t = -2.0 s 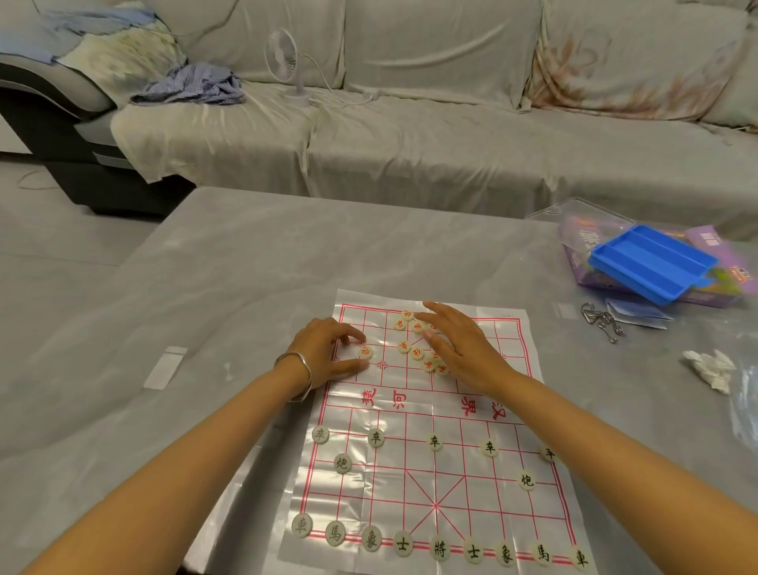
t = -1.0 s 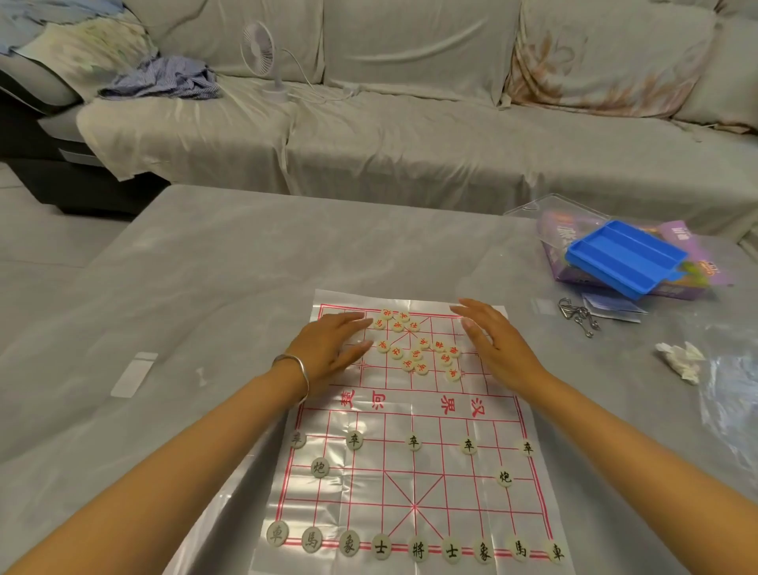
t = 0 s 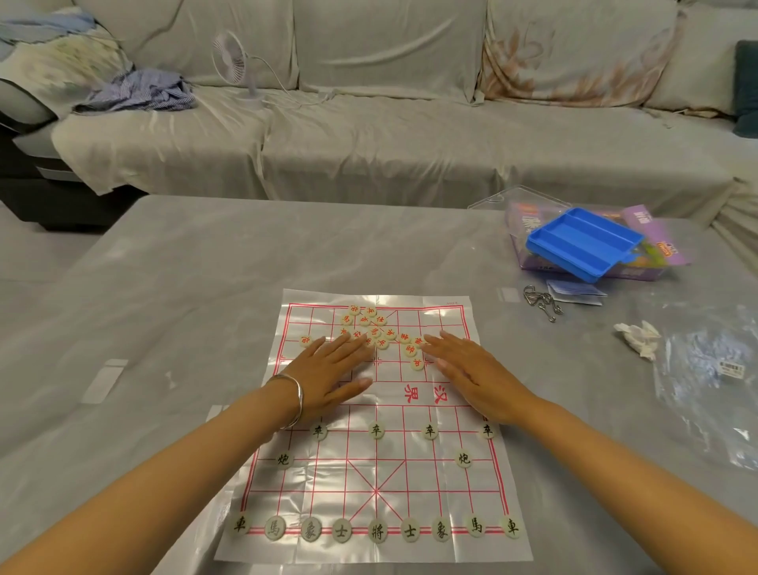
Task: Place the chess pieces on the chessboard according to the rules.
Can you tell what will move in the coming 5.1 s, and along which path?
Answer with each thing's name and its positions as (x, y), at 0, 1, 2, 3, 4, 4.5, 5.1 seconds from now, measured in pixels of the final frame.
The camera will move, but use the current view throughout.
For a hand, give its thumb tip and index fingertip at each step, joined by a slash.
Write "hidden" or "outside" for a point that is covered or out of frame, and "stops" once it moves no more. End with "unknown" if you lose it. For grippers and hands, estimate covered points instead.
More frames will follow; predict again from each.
left hand: (365, 381)/(374, 337) (368, 368)/(369, 327) (374, 369)/(368, 333) (432, 366)/(412, 351) (433, 362)/(419, 345) stops
right hand: (436, 363)/(419, 340) (464, 362)/(450, 341) (456, 370)/(447, 335) (468, 353)/(460, 330) (465, 362)/(466, 347) stops

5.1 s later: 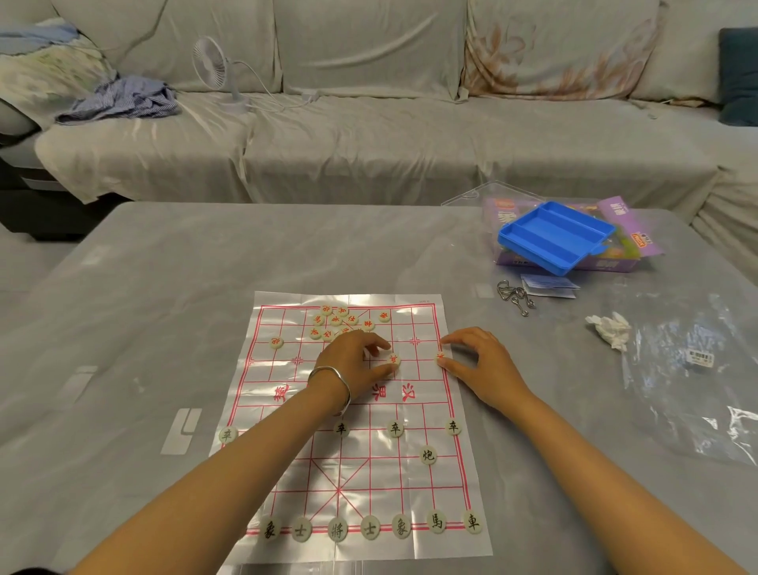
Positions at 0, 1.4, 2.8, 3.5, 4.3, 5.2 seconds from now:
left hand: (397, 359)/(389, 341) (346, 355)/(349, 339) (344, 363)/(343, 337) (322, 327)/(312, 313) (348, 308)/(343, 303) (304, 355)/(300, 350)
right hand: (436, 357)/(439, 341) (377, 344)/(374, 332) (371, 351)/(366, 334) (353, 330)/(351, 315) (371, 308)/(370, 301) (337, 340)/(330, 338)

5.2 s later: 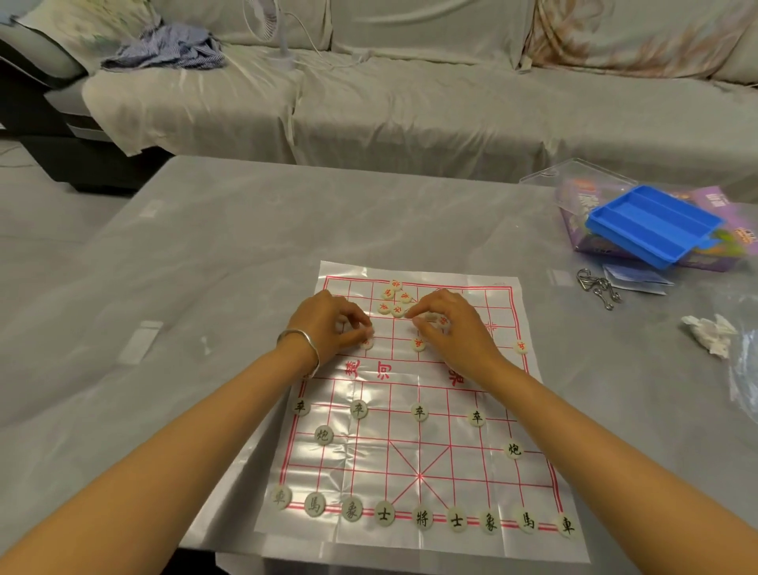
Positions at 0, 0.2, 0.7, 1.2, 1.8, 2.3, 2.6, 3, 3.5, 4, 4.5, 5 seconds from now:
round red soldier chess piece: hidden hidden hidden hidden hidden (357, 287) (323, 303) (324, 325) (320, 330) stops
left hand: (375, 330)/(369, 324) (378, 338)/(360, 325) (374, 338)/(367, 323) (404, 295)/(400, 291) (376, 282)/(375, 287) (346, 271)/(360, 284) (314, 295)/(319, 290) (288, 317)/(294, 306) (303, 325)/(309, 304) (298, 317)/(309, 306) (322, 299)/(328, 287) (403, 322)/(410, 305)
right hand: (412, 317)/(404, 315) (416, 311)/(408, 309) (424, 314)/(416, 311) (431, 311)/(436, 303) (417, 302)/(428, 294) (359, 289)/(361, 281) (320, 304)/(320, 290) (318, 326)/(320, 313) (314, 326)/(318, 316) (312, 326)/(320, 313) (445, 270)/(445, 259) (462, 339)/(442, 313)

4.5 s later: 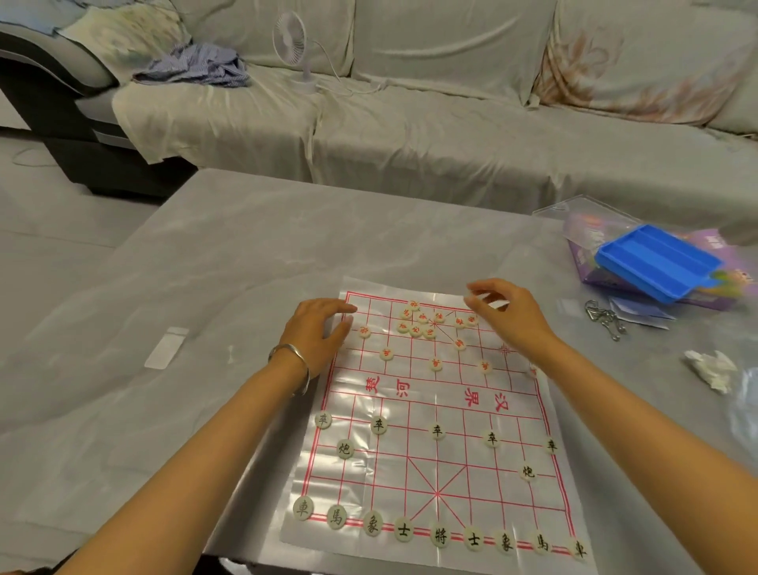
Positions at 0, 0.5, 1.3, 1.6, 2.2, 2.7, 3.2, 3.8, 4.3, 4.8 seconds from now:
round red cannon chess piece: hidden hidden hidden hidden (416, 306) (517, 342) (505, 349) stops
left hand: (350, 315)/(354, 304) (426, 342)/(431, 325) (423, 316)/(409, 315) (401, 290)/(397, 291) (419, 305)/(419, 297) (523, 343)/(520, 338) (516, 349)/(507, 335) (519, 341)/(504, 325) (403, 311)/(398, 300) (360, 285)/(364, 287)
right hand: (467, 294)/(466, 283) (482, 361)/(461, 335) (476, 326)/(463, 308) (480, 307)/(462, 299) (509, 293)/(488, 296) (563, 320)/(542, 321) (543, 340)/(523, 332) (547, 341)/(521, 337) (469, 324)/(465, 309) (419, 304)/(427, 298)

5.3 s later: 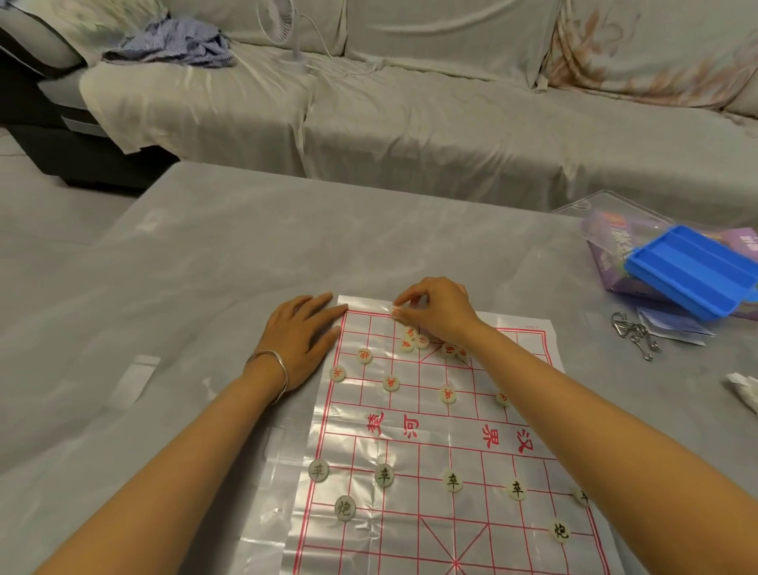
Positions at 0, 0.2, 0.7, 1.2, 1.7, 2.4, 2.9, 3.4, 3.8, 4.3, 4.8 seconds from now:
round red chariot chess piece: (398, 313) (362, 313) (382, 319) (354, 313) (343, 312) (345, 314) (345, 314) (345, 314) (345, 314) hidden hidden
round red horse chess piece: hidden hidden hidden hidden (410, 333) (399, 326) (384, 322) (374, 317) stops
left hand: (340, 328)/(343, 299) (345, 332)/(338, 295) (345, 330)/(339, 296) (345, 329)/(337, 294) (342, 325)/(339, 296) (341, 325)/(333, 289) (343, 327)/(336, 295) (344, 329)/(339, 298) (343, 328)/(337, 298) (361, 302)/(343, 273) (390, 307)/(384, 294)
right hand: (390, 308)/(392, 302) (354, 308)/(355, 306) (379, 319)/(375, 309) (351, 311)/(352, 302) (398, 287)/(395, 282) (393, 324)/(390, 312) (378, 318)/(386, 302) (366, 317)/(373, 303) (360, 313)/(368, 302) (481, 321)/(475, 312) (461, 339)/(459, 326)

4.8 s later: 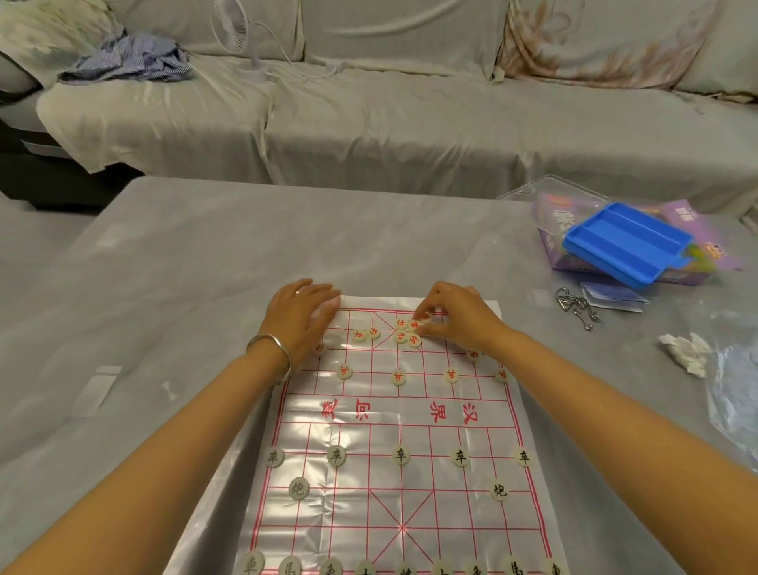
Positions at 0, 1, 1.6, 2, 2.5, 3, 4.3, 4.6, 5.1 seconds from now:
round red elephant chess piece: (416, 325) (350, 310) (350, 310) (350, 310) (350, 309) (351, 311) (351, 311) hidden hidden
round red advisor chess piece: (373, 332) (373, 332) (379, 325) (378, 311) stops
round red general chess piece: hidden hidden hidden hidden hidden (424, 314) (405, 313) stops
left hand: (337, 300)/(337, 289) (322, 296)/(322, 283) (347, 309)/(342, 283) (358, 309)/(350, 289) (355, 308)/(349, 290) (363, 340)/(361, 317) (374, 306)/(369, 273) (355, 302)/(349, 272) (381, 312)/(380, 290)
right hand: (412, 325)/(412, 313) (368, 313)/(368, 300) (371, 320)/(381, 300) (373, 309)/(375, 293) (368, 308)/(374, 294) (427, 319)/(417, 304) (399, 314)/(397, 304) (397, 313)/(408, 305) (392, 310)/(399, 301)

